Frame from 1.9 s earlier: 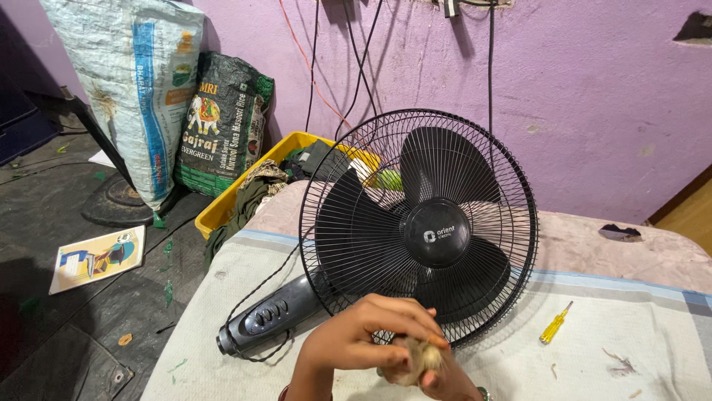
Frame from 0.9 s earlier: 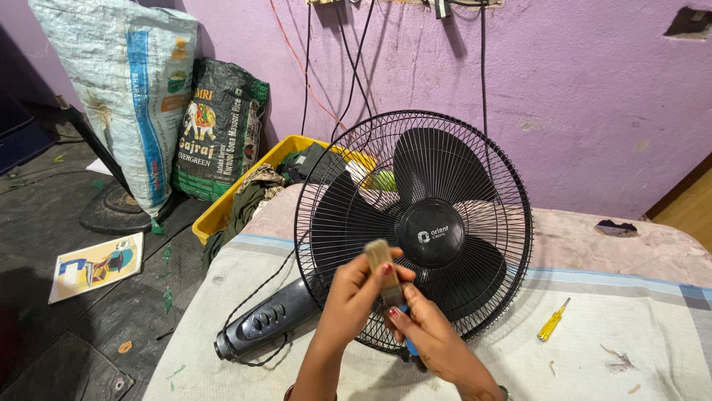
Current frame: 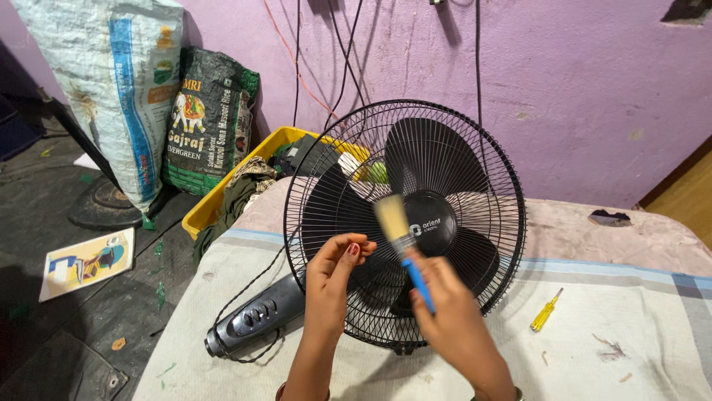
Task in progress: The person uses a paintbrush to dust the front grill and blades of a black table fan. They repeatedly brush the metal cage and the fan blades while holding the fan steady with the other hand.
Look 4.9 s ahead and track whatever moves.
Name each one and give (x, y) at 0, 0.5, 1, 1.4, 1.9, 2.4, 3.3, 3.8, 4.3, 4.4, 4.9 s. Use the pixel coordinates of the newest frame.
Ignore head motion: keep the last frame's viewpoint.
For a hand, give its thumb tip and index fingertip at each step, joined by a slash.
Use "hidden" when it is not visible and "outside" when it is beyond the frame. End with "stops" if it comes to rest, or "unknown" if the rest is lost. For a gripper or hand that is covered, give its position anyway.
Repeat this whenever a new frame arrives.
blue-handled paintbrush: (409, 260) (485, 256) (419, 247) (469, 227) (439, 237) (448, 278) (497, 226) (506, 241) (461, 305) (449, 293) (445, 230)
left hand: (353, 247)/(365, 238) (355, 246)/(363, 237) (343, 243)/(350, 236) (342, 242)/(348, 235) (340, 242)/(348, 234) (337, 243)/(339, 229) (346, 243)/(350, 231) (349, 245)/(354, 233) (338, 243)/(343, 235) (335, 243)/(342, 236) (330, 242)/(335, 233)
right hand: (417, 293)/(413, 252) (490, 280)/(487, 249) (435, 281)/(444, 260) (485, 262)/(493, 252) (455, 279)/(460, 267) (474, 305)/(483, 285) (511, 270)/(518, 261) (526, 271)/(534, 263) (484, 311)/(487, 301) (472, 301)/(477, 292) (464, 255)/(471, 253)

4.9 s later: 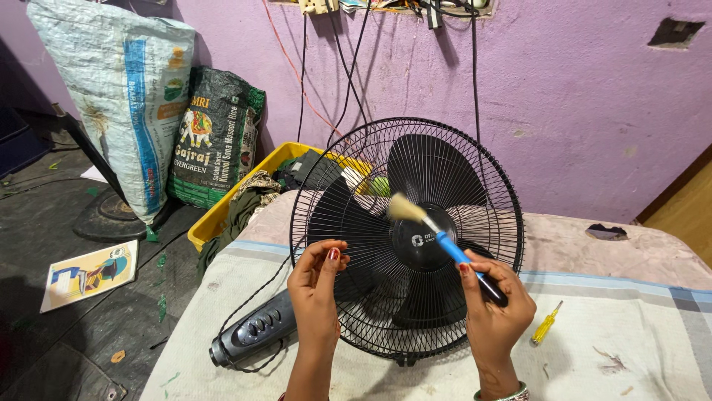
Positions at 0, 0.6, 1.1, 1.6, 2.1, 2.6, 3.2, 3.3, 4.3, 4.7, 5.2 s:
blue-handled paintbrush: (445, 241) (432, 228) (434, 313) (520, 287) (420, 238) (500, 319) (493, 227) (461, 219) (429, 315) (494, 287) (525, 208)
left hand: (334, 253)/(339, 244) (322, 252)/(327, 242) (306, 250)/(313, 242) (310, 252)/(316, 243) (308, 254)/(314, 244) (300, 253)/(306, 244) (297, 252)/(304, 244) (295, 251)/(302, 243) stops
right hand: (465, 265)/(471, 263) (440, 261)/(446, 251) (456, 331)/(457, 315) (532, 306)/(537, 295) (438, 286)/(432, 280) (533, 345)/(525, 328) (495, 267)/(490, 256) (467, 262)/(460, 253) (468, 331)/(466, 325) (528, 285)/(525, 277) (530, 212)/(518, 205)

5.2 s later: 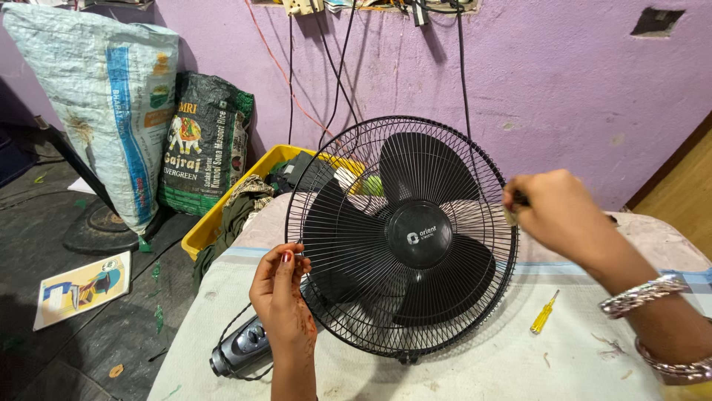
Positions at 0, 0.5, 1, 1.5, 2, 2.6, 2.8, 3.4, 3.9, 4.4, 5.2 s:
blue-handled paintbrush: (516, 203) (401, 221) (478, 285) (425, 183) (448, 301) (472, 245) (444, 295) (450, 263) (445, 266) (425, 266) (399, 319)
left hand: (286, 256)/(293, 246) (282, 256)/(289, 246) (279, 256)/(286, 246) (279, 256)/(287, 247) (278, 256)/(284, 246) (310, 253)/(315, 243) (314, 253)/(319, 243) (386, 285)/(393, 277) (369, 266)/(388, 246) (355, 275)/(376, 236) (321, 275)/(384, 246)
right hand: (521, 207)/(510, 200) (423, 265)/(423, 266) (499, 275)/(491, 268) (439, 222)/(439, 222) (479, 272)/(479, 268) (518, 269)/(523, 267) (486, 284)/(489, 278) (497, 278)/(502, 273) (494, 285)/(502, 282) (467, 297)/(473, 295) (447, 341)/(452, 332)

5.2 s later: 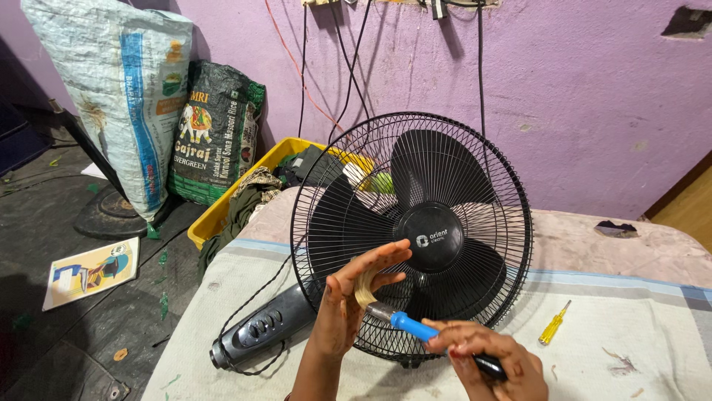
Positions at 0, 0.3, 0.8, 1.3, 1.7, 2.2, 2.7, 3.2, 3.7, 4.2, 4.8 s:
blue-handled paintbrush: (405, 323) (405, 317) (468, 301) (493, 307) (477, 320) (476, 333) (489, 332) (471, 313) (473, 294) (488, 294) (493, 353)
left hand: (326, 276)/(394, 247) (331, 281)/(394, 252) (323, 265)/(365, 244) (327, 265)/(366, 247) (332, 263)/(370, 248) (332, 263)/(370, 248) (332, 264)/(369, 249) (331, 264)/(370, 248) (330, 265)/(368, 248) (331, 264)/(370, 248) (337, 263)/(372, 247)
right hand: (455, 349)/(460, 341) (448, 326)/(455, 317) (505, 314)/(523, 300) (517, 327)/(540, 322) (495, 342)/(503, 332) (484, 339)/(492, 316) (503, 348)/(517, 327) (484, 330)/(496, 315) (489, 321)/(504, 314) (507, 340)/(513, 349) (513, 368)/(523, 354)

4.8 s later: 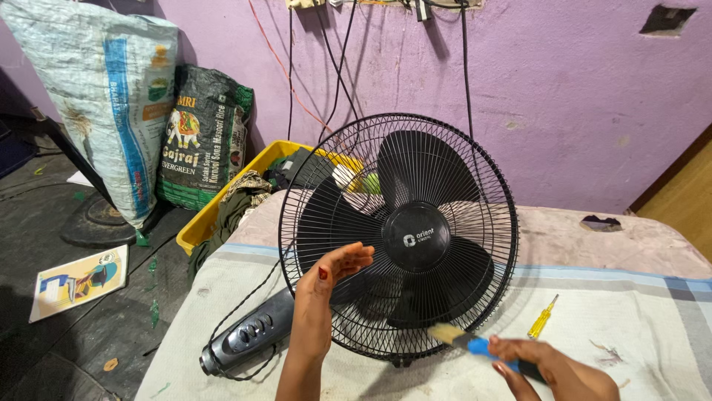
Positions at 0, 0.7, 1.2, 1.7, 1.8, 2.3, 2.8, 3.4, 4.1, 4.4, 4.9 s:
blue-handled paintbrush: (481, 348) (455, 287) (460, 280) (463, 313) (460, 314) (462, 330) (458, 310) (458, 292) (473, 318) (447, 320) (393, 313)
left hand: (322, 264)/(358, 247) (321, 265)/(359, 248) (317, 267)/(355, 247) (317, 264)/(353, 248) (320, 264)/(356, 248) (337, 268)/(372, 250) (338, 268)/(373, 251) (377, 276)/(388, 253) (418, 292)/(423, 280) (405, 287)/(401, 288) (358, 277)/(377, 277)
right hand: (500, 362)/(509, 347) (471, 300)/(485, 298) (478, 299)/(494, 303) (483, 337)/(489, 330) (480, 340)/(482, 327) (477, 349)/(474, 330) (469, 323)/(470, 302) (473, 308)/(482, 304) (515, 363)/(517, 367) (472, 359)/(458, 346) (420, 369)/(417, 338)

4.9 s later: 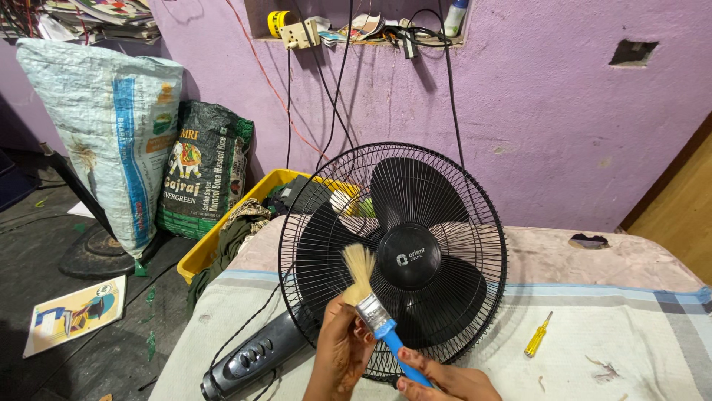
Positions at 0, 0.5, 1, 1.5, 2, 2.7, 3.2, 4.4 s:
blue-handled paintbrush: (386, 331) (380, 319) (370, 329) (372, 321) (407, 283) (389, 266) (433, 314) (454, 261)
left hand: (351, 294)/(369, 294) (345, 291)/(361, 290) (353, 287)/(361, 290) (339, 284)/(351, 305) (326, 280)/(341, 289) (291, 286)/(295, 258) (286, 286)/(304, 257) (282, 285)/(303, 257)
right hand: (415, 388)/(411, 356) (412, 372)/(407, 362) (384, 383)/(383, 371) (392, 373)/(395, 366) (420, 336)/(438, 358) (405, 317)/(410, 331) (468, 331)/(470, 341) (466, 297)/(465, 309)

